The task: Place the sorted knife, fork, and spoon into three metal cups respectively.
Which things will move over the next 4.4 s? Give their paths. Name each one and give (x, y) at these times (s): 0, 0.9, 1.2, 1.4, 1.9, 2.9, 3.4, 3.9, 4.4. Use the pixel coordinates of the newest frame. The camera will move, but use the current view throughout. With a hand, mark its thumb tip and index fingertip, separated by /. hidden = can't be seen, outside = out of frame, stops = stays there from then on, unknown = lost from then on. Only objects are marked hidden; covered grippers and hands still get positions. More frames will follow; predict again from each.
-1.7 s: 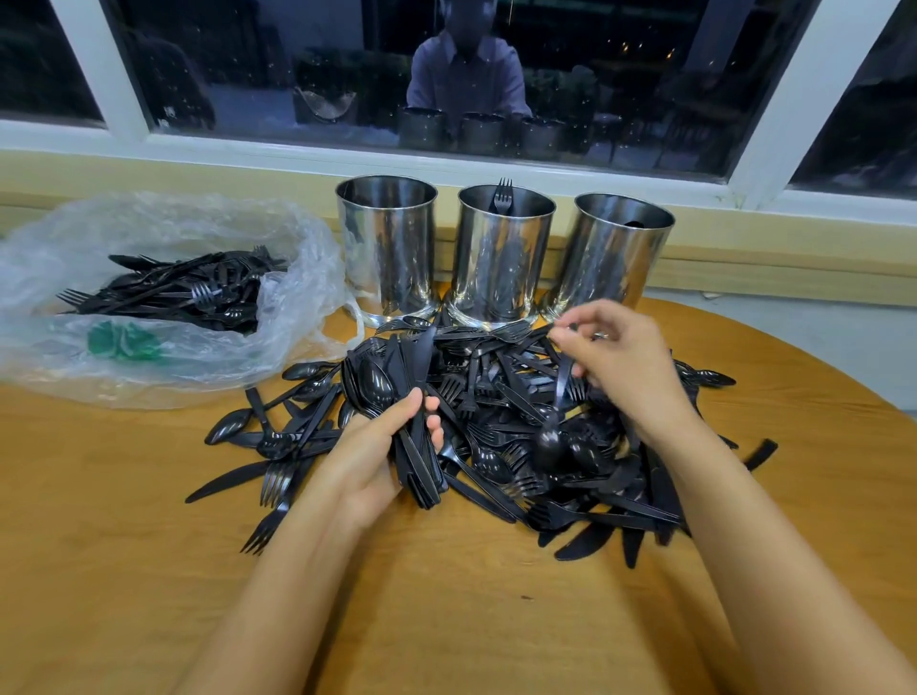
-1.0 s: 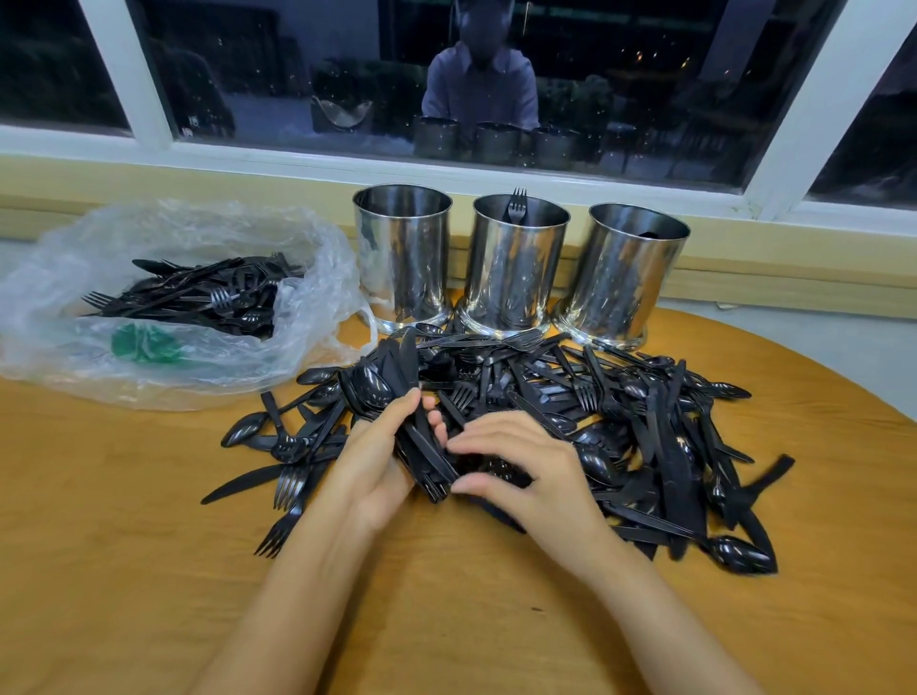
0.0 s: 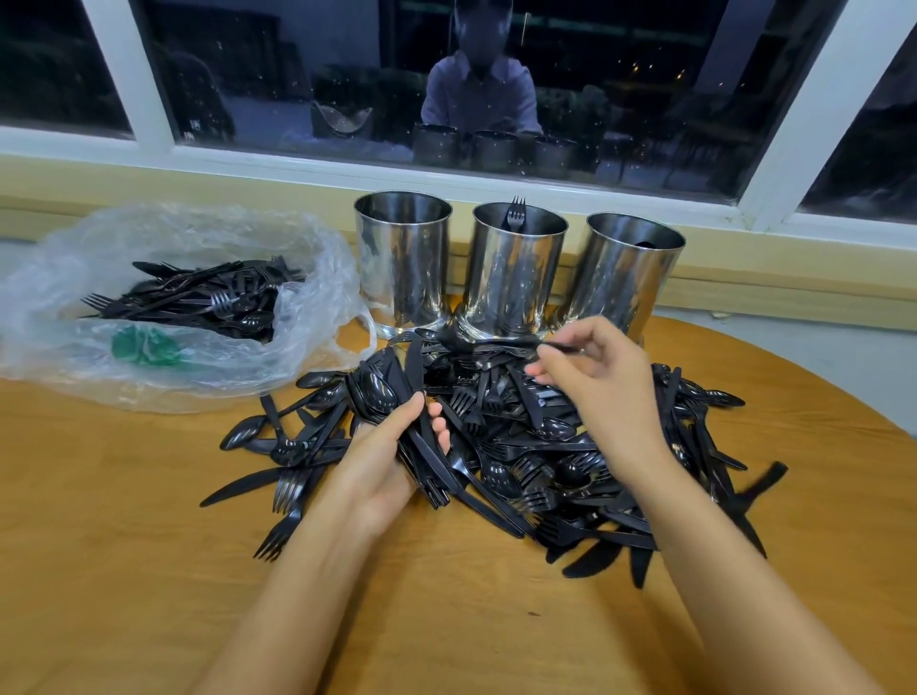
bundle of black plastic cutlery: (403, 418) (370, 409) (378, 408) (378, 410) (382, 411) (419, 428) (424, 435) stops
black plastic knife: (509, 341) (384, 393) (389, 393) (388, 394) (391, 396) hidden hidden hidden hidden
black plastic fork: hidden hidden hidden hidden hidden hidden hidden (491, 338) (462, 342)
left hand: (428, 394)/(446, 403) (392, 385)/(398, 376) (398, 385)/(404, 376) (398, 386)/(404, 377) (401, 390)/(408, 380) (449, 399)/(465, 397) (466, 418)/(471, 413) stops
right hand: (544, 352)/(551, 347) (507, 393)/(498, 378) (492, 405)/(465, 384) (495, 406)/(466, 379) (507, 407)/(498, 402) (431, 370)/(444, 368) (440, 347)/(451, 331) (525, 280)/(526, 271) (494, 296)/(498, 291)

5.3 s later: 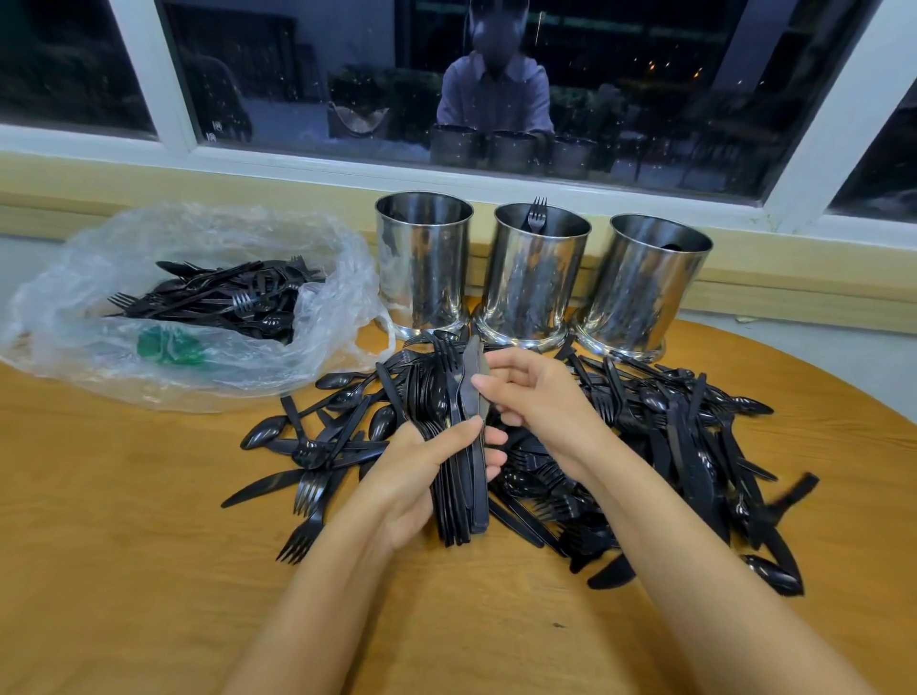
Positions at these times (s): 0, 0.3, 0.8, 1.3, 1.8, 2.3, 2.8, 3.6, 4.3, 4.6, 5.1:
bundle of black plastic cutlery: (451, 438) (449, 435) (429, 418) (388, 304) (399, 294) (452, 325) (482, 319) (456, 339) (519, 324) (569, 339) (602, 322)
bunch of black plastic knives: (474, 427) (482, 421) (563, 330) (468, 133) (412, 183) hidden hidden hidden hidden hidden hidden
bunch of black plastic forks: hidden hidden hidden hidden hidden (607, 193) (528, 275) (578, 166) (528, 216) stops
left hand: (480, 421)/(494, 422) (481, 418)/(485, 403) (468, 381)/(478, 381) (415, 276)/(425, 298) (428, 260)/(438, 278) (491, 280)/(500, 284) (522, 277)/(542, 289) (484, 285)/(474, 328) (534, 293)/(547, 305) (587, 326)/(597, 336) (607, 336)/(596, 321)
right hand: (475, 376)/(472, 367) (464, 382)/(463, 395) (583, 261)/(550, 280) (476, 83)/(472, 94) (420, 152)/(422, 171) (595, 141)/(590, 145) (509, 223)/(515, 240) (602, 97)/(598, 116) (565, 206)/(549, 221) (568, 274)/(560, 256) (607, 276)/(595, 272)

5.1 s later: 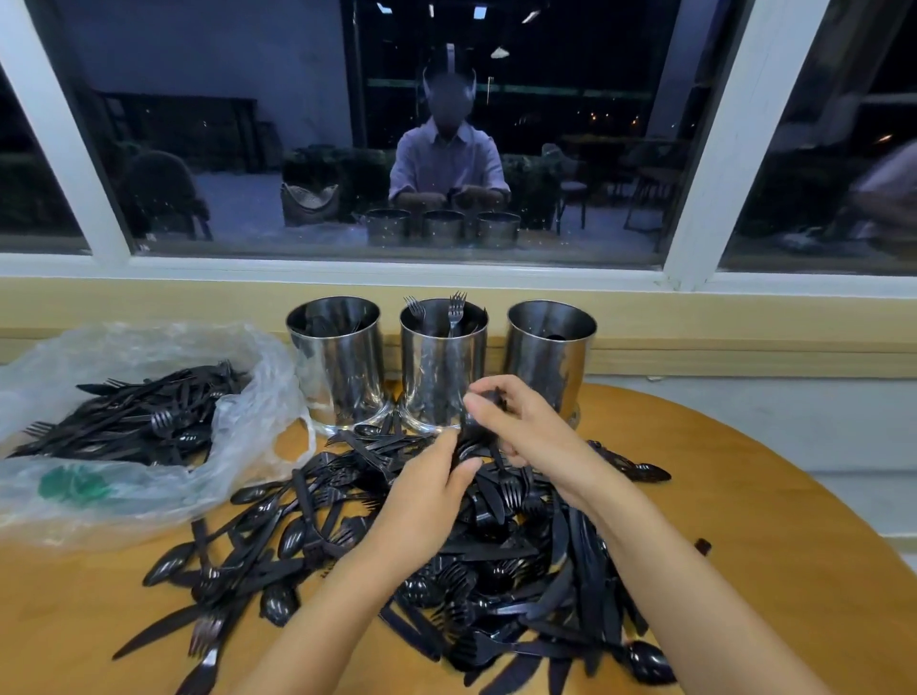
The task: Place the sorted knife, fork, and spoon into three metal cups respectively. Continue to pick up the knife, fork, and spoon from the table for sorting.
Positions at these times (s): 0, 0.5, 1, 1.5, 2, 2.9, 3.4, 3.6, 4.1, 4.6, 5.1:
bundle of black plastic cutlery: (473, 434) (483, 433) (511, 389) hidden hidden hidden hidden hidden hidden hidden hidden
pile of black plastic cutlery: (466, 545) (466, 545) (466, 545) (466, 545) (468, 543) (434, 600) (457, 619) (444, 633) (438, 588) (449, 605) (439, 586)
left hand: (477, 447)/(474, 428) (493, 454)/(479, 422) (508, 421)/(503, 396) (456, 420)/(463, 417) (412, 443)/(397, 428) (260, 555)/(232, 520) (401, 607)/(379, 555) (351, 565)/(331, 530) (347, 518)/(327, 495) (370, 519)/(374, 514) (405, 468)/(415, 440)
right hand: (466, 397)/(464, 387) (473, 405)/(483, 400) (538, 343)/(534, 351) (534, 320)/(548, 311) (572, 457)/(584, 440) (595, 616)/(606, 552) (500, 636)/(531, 556) (527, 607)/(543, 539) (522, 549)/(539, 499) (529, 510)/(530, 489) (476, 496)/(474, 481)

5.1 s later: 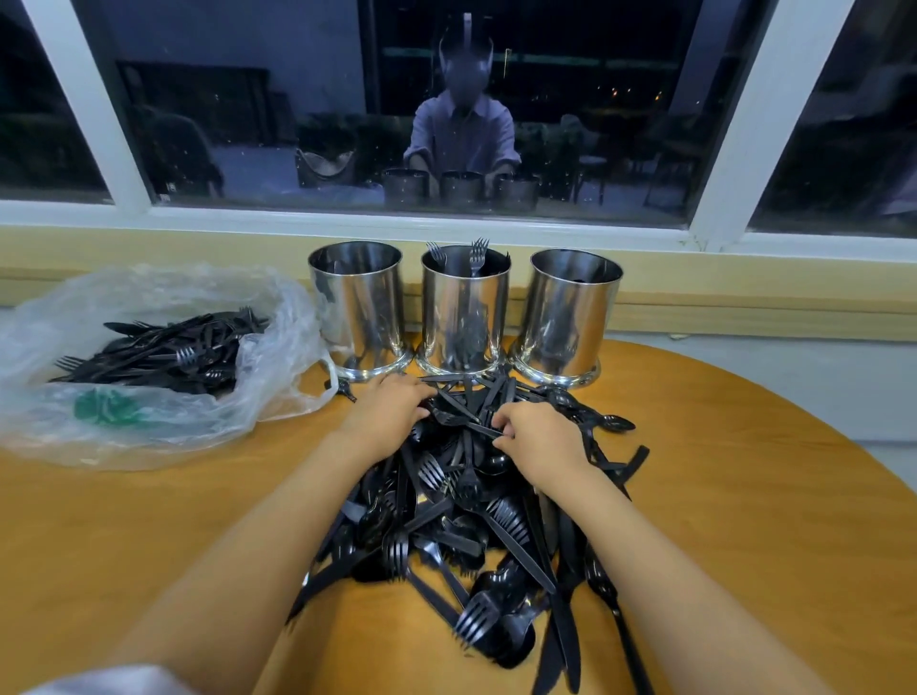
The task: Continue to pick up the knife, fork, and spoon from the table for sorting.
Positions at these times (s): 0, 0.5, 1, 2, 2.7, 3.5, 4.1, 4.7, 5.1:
bundle of black plastic cutlery: hidden (390, 377) (451, 425) (516, 491) (451, 447) (446, 454) (431, 446) (444, 465) (425, 472)
black plastic fork: hidden (508, 388) (465, 431) (532, 476) hidden hidden hidden hidden hidden
black plastic fork: hidden hidden hidden hidden hidden (533, 366) (427, 460) hidden hidden
left hand: (426, 406)/(435, 381) (393, 359)/(399, 360) (448, 409)/(472, 417) (531, 474)/(543, 515) (462, 434)/(487, 435) (458, 443)/(469, 439) (441, 419)/(464, 431) (466, 428)/(473, 452) (466, 436)/(480, 430)
right hand: (497, 432)/(494, 419) (524, 413)/(522, 405) (478, 465)/(476, 454) (536, 422)/(503, 422) (588, 402)/(581, 401) (566, 385)/(581, 375) (445, 517)/(453, 509) (530, 412)/(546, 392) (585, 365)/(586, 352)

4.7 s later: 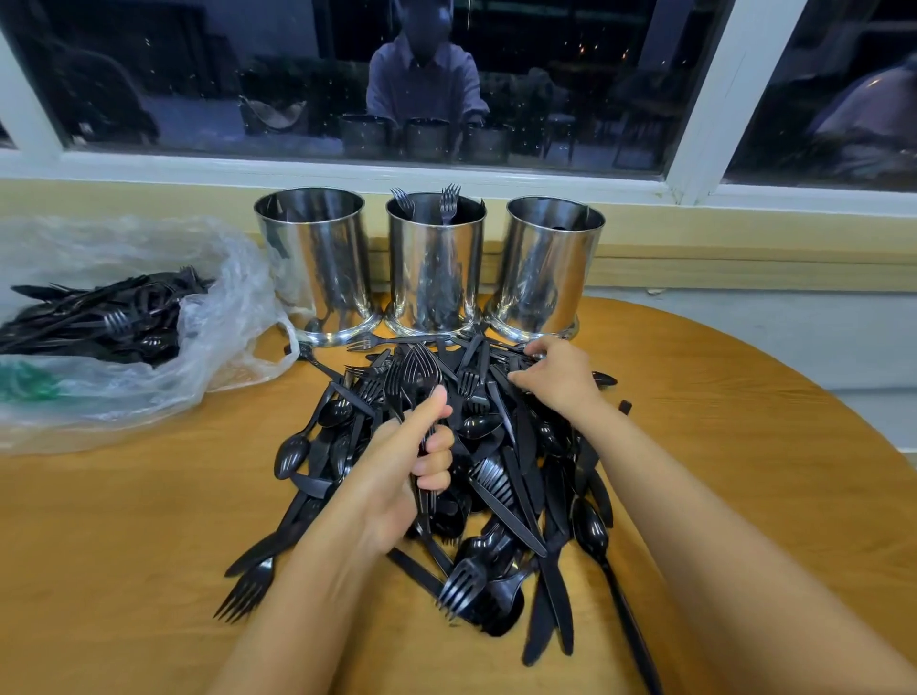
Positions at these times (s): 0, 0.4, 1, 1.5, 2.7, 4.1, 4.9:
bundle of black plastic cutlery: (420, 430) (400, 438) (396, 432) (407, 436) (408, 436) (445, 684) outside
black plastic knife: hidden (533, 330) (422, 405) (422, 421) (437, 429) hidden hidden
black plastic spoon: (609, 576) (609, 576) (609, 576) (609, 576) hidden (556, 649) outside
left hand: (444, 389)/(452, 414) (443, 396)/(459, 389) (411, 386)/(443, 386) (420, 391)/(447, 390) (425, 399)/(447, 390) (470, 607)/(477, 606) (521, 672)/(534, 652)
right hand: (509, 371)/(526, 350) (571, 315)/(574, 300) (466, 425)/(466, 422) (487, 399)/(500, 379) (461, 445)/(477, 444) (568, 677)/(561, 655) (416, 612)/(423, 577)

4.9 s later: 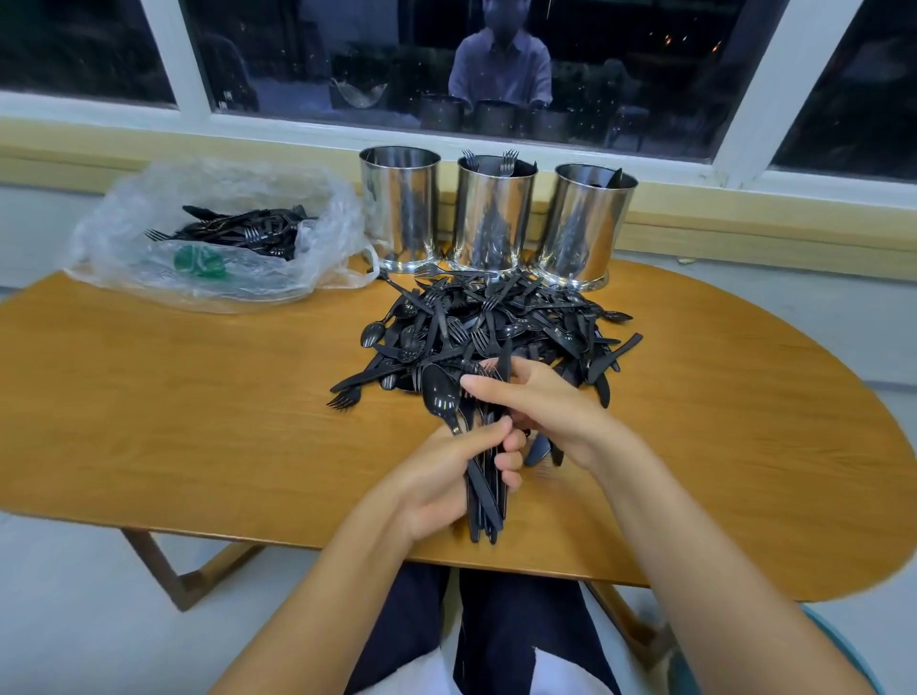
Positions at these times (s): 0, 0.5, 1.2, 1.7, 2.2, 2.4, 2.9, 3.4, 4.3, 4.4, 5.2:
bundle of black plastic cutlery: (484, 447) (453, 431) (282, 411) (325, 395) (383, 409) (362, 406) (346, 417) (348, 415) (365, 402) (370, 404) (373, 407)
black plastic spoon: (461, 437) (430, 438) (253, 414) (298, 401) (367, 409) (344, 399) (323, 421) (330, 422) (343, 410) (349, 412) (352, 415)
black plastic knife: (365, 377) (365, 377) (357, 349) (436, 295) (403, 374) (372, 378) hidden hidden hidden hidden hidden
black plastic fork: hidden hidden hidden (436, 393) (436, 393) (436, 393) (435, 391) (431, 342) hidden hidden hidden
black plastic fork: hidden hidden hidden hidden hidden hidden hidden (492, 411) (492, 411) (503, 407) (478, 355)
left hand: (520, 424)/(530, 421) (483, 405)/(493, 419) (295, 378)/(312, 379) (342, 369)/(356, 368) (403, 383)/(413, 388) (382, 376)/(386, 381) (366, 391)/(377, 385) (373, 386)/(384, 386) (374, 377)/(394, 378) (378, 377)/(398, 379) (383, 380)/(402, 381)
right hand: (459, 382)/(463, 383) (438, 378)/(442, 394) (368, 344)/(344, 336) (440, 249)/(436, 249) (409, 339)/(407, 341) (460, 337)/(451, 337) (455, 392)/(453, 395) (456, 352)/(435, 331) (519, 384)/(511, 377) (519, 400)/(509, 386) (484, 351)/(476, 363)

